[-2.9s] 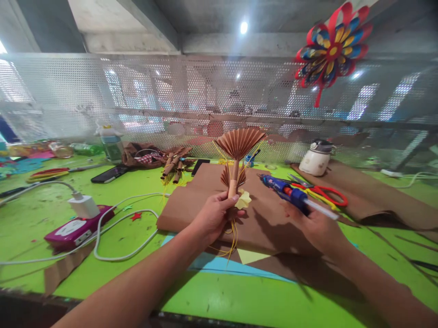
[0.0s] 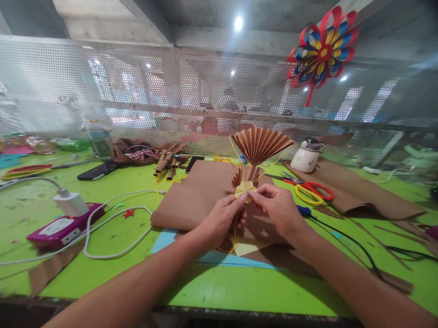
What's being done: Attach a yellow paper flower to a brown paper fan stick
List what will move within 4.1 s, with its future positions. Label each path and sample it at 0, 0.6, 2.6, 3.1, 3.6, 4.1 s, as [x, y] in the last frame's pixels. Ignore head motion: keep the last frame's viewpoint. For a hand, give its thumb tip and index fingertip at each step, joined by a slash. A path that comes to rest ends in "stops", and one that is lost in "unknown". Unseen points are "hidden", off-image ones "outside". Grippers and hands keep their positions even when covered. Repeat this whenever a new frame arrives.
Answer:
left hand: [247, 196]/[250, 207] [245, 195]/[248, 209] [247, 201]/[248, 212] [244, 213]/[248, 208] [240, 196]/[247, 207] [242, 194]/[249, 210]

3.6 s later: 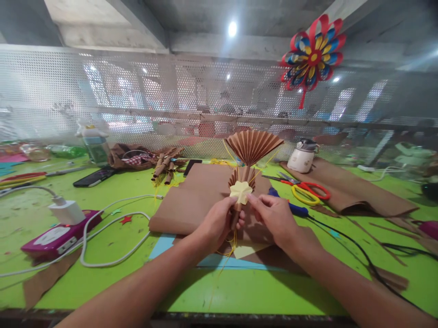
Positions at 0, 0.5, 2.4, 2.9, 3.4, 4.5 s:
yellow paper flower: [240, 192] [243, 193] [246, 193] [244, 192] [239, 189] [243, 184]
left hand: [238, 199]/[244, 209] [239, 197]/[246, 212] [248, 202]/[249, 214] [247, 201]/[247, 211] [239, 200]/[242, 206] [246, 202]/[252, 203]

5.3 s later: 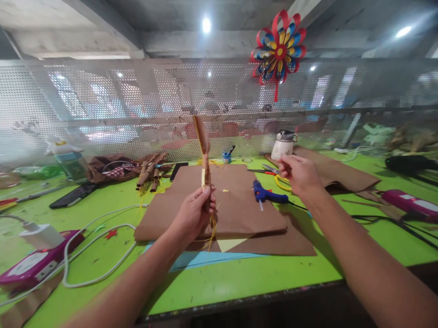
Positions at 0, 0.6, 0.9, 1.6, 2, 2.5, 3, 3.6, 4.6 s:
brown paper fan stick: [205, 159] [201, 156] [211, 156] [211, 157] [210, 159] [215, 166] [222, 166] stops
yellow paper flower: [204, 178] [199, 178] [204, 178] [207, 178] [207, 181] [212, 185] [217, 187] stops
blue hot glue gun: [262, 193] [262, 193] [262, 193] [262, 193] [261, 193] [254, 187] stops
left hand: [211, 189]/[215, 190] [207, 189]/[210, 191] [210, 192]/[209, 200] [214, 191]/[218, 193] [212, 191]/[217, 195] [216, 196]/[222, 200] [223, 198]/[227, 205] stops
right hand: [278, 156]/[279, 163] [277, 148]/[273, 145] [212, 192]/[213, 196] [274, 197]/[271, 190] [267, 199]/[263, 194] [260, 197]/[251, 202] [259, 196]/[254, 204] [260, 198]/[262, 212] [259, 200]/[264, 213]

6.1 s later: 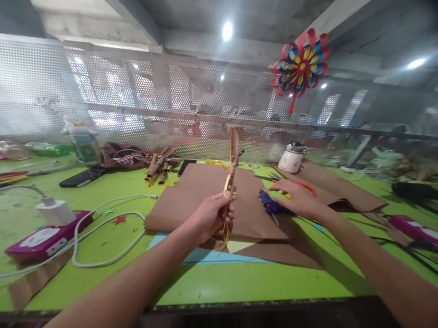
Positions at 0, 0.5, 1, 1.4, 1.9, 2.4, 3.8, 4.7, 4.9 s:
brown paper fan stick: [233, 166] [249, 166] [247, 169] [240, 170] [237, 172] [237, 170] stops
yellow paper flower: [227, 184] [237, 187] [236, 189] [232, 188] stops
left hand: [231, 195]/[235, 199] [243, 202]/[238, 208] stops
right hand: [274, 196]/[267, 192] [255, 168]/[254, 175] [253, 175]/[252, 176] [250, 186]/[245, 184] [245, 208]/[236, 204] [242, 213]/[233, 203] [243, 220]/[237, 206] stops

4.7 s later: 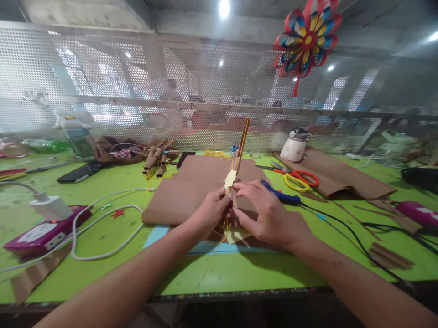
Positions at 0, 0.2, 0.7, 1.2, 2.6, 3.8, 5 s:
brown paper fan stick: [238, 160] [238, 160] [237, 160] [239, 157] [224, 143] [222, 151] [219, 153]
yellow paper flower: [231, 179] [230, 179] [229, 178] [229, 175] [222, 169] hidden hidden
blue hot glue gun: [281, 195] [281, 195] [281, 195] [281, 195] [281, 195] [281, 195] [291, 166]
left hand: [239, 195]/[236, 201] [238, 194]/[235, 201] [237, 194]/[235, 200] [236, 190]/[230, 196] [226, 189]/[228, 187] [227, 184]/[226, 185] [224, 185]/[224, 189]
right hand: [241, 211]/[234, 197] [240, 211]/[235, 197] [239, 212]/[236, 200] [244, 208]/[244, 199] [237, 202]/[236, 208] [277, 176]/[276, 180] [293, 178]/[282, 174]

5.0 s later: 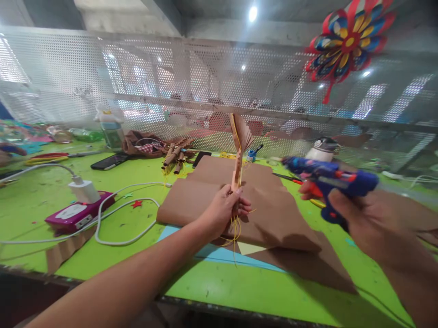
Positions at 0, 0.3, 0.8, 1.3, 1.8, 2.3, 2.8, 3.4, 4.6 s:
brown paper fan stick: [240, 155] [241, 155] [244, 158] [245, 158] [245, 157] [244, 156] [240, 157] [237, 157] [266, 166]
blue hot glue gun: [332, 179] [270, 200] [272, 202] [273, 201] [272, 202] [272, 203] [278, 205] [277, 199] [278, 204]
left hand: [242, 189]/[241, 194] [242, 190]/[242, 195] [242, 192]/[242, 196] [243, 194]/[241, 197] [243, 194]/[241, 197] [242, 194]/[241, 196] [241, 192]/[239, 196] [241, 190]/[238, 194] [252, 200]/[247, 204]
right hand: [326, 193]/[310, 186] [273, 214]/[264, 204] [273, 217]/[267, 205] [275, 217]/[269, 209] [275, 218]/[272, 214] [274, 218]/[271, 214] [278, 221]/[274, 217] [285, 207]/[282, 198] [268, 171]/[270, 165]

